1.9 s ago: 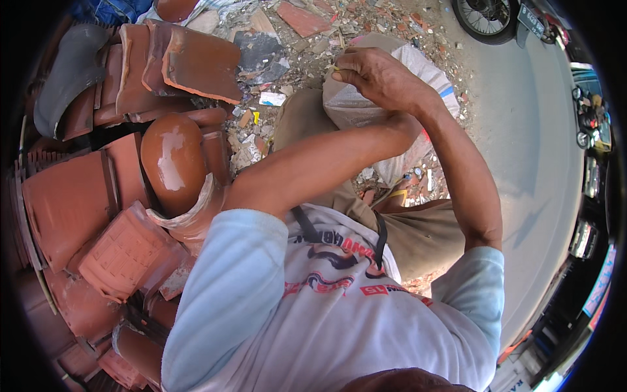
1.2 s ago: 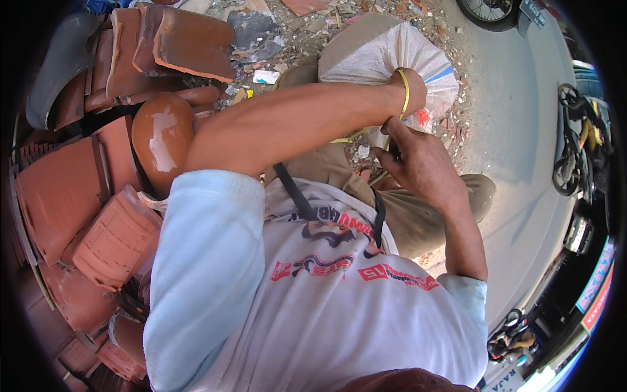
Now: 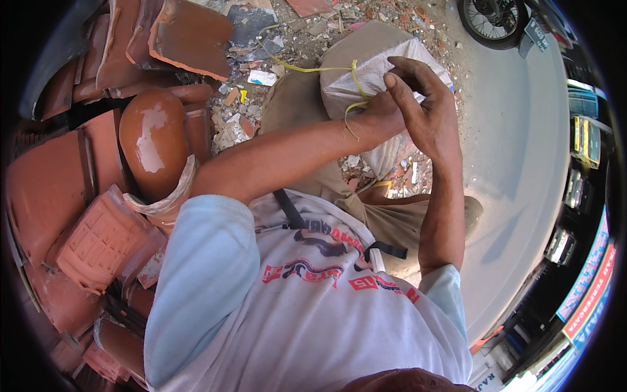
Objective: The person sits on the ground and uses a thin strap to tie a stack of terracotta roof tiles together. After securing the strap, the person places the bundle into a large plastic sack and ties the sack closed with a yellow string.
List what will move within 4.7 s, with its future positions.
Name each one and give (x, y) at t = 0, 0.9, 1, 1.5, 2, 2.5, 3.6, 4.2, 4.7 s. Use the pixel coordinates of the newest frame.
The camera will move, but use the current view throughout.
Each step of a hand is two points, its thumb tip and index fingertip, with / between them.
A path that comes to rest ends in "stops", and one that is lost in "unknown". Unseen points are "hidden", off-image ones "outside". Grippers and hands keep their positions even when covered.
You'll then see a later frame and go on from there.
white woven plastic sack: (384, 88) (407, 94) (410, 90) (399, 91) (390, 93) (389, 98) (399, 102) (405, 100) (389, 92)
yellow string: (353, 73) (312, 114) (326, 90) (324, 114) (362, 12) (415, 128) (423, 119) (393, 114) (381, 99)
left hand: (421, 111)/(427, 94) (395, 102)/(403, 91) (396, 108)/(406, 99) (384, 107)/(392, 99) (377, 107)/(381, 100) (365, 101)/(379, 87) (398, 95)/(379, 94) (406, 106)/(394, 86) (367, 96)/(362, 81)
right hand: (389, 78)/(391, 66) (331, 80)/(332, 60) (340, 92)/(337, 71) (345, 103)/(335, 85) (366, 15)/(362, 34) (453, 121)/(435, 136) (437, 149)/(439, 148) (410, 120)/(398, 121) (392, 113)/(387, 113)

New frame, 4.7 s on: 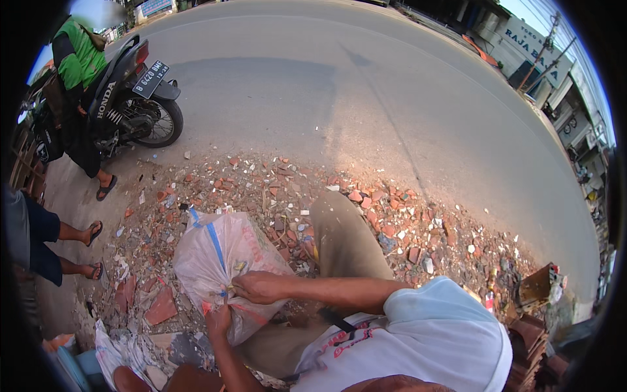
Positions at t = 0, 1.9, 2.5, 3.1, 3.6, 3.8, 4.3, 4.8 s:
white woven plastic sack: (225, 269) (231, 281) (231, 280) (232, 278) (229, 285) (227, 287) (241, 292) (228, 277)
yellow string: (230, 286) (235, 289) (229, 285) (230, 285) (237, 271) (237, 289) (235, 291) (233, 294)
left hand: (230, 294)/(221, 291) (227, 306)/(221, 294) (222, 292)/(231, 302) (223, 296)/(230, 306) (231, 307)/(226, 299) (239, 306)/(227, 293) (236, 305)/(233, 285) (232, 306)/(226, 288)
right hand: (236, 291)/(239, 287) (237, 304)/(243, 300) (257, 341)/(247, 332) (241, 325)/(235, 316) (240, 263)/(240, 267) (222, 254)/(222, 258) (190, 291)/(191, 291) (207, 337)/(202, 330)

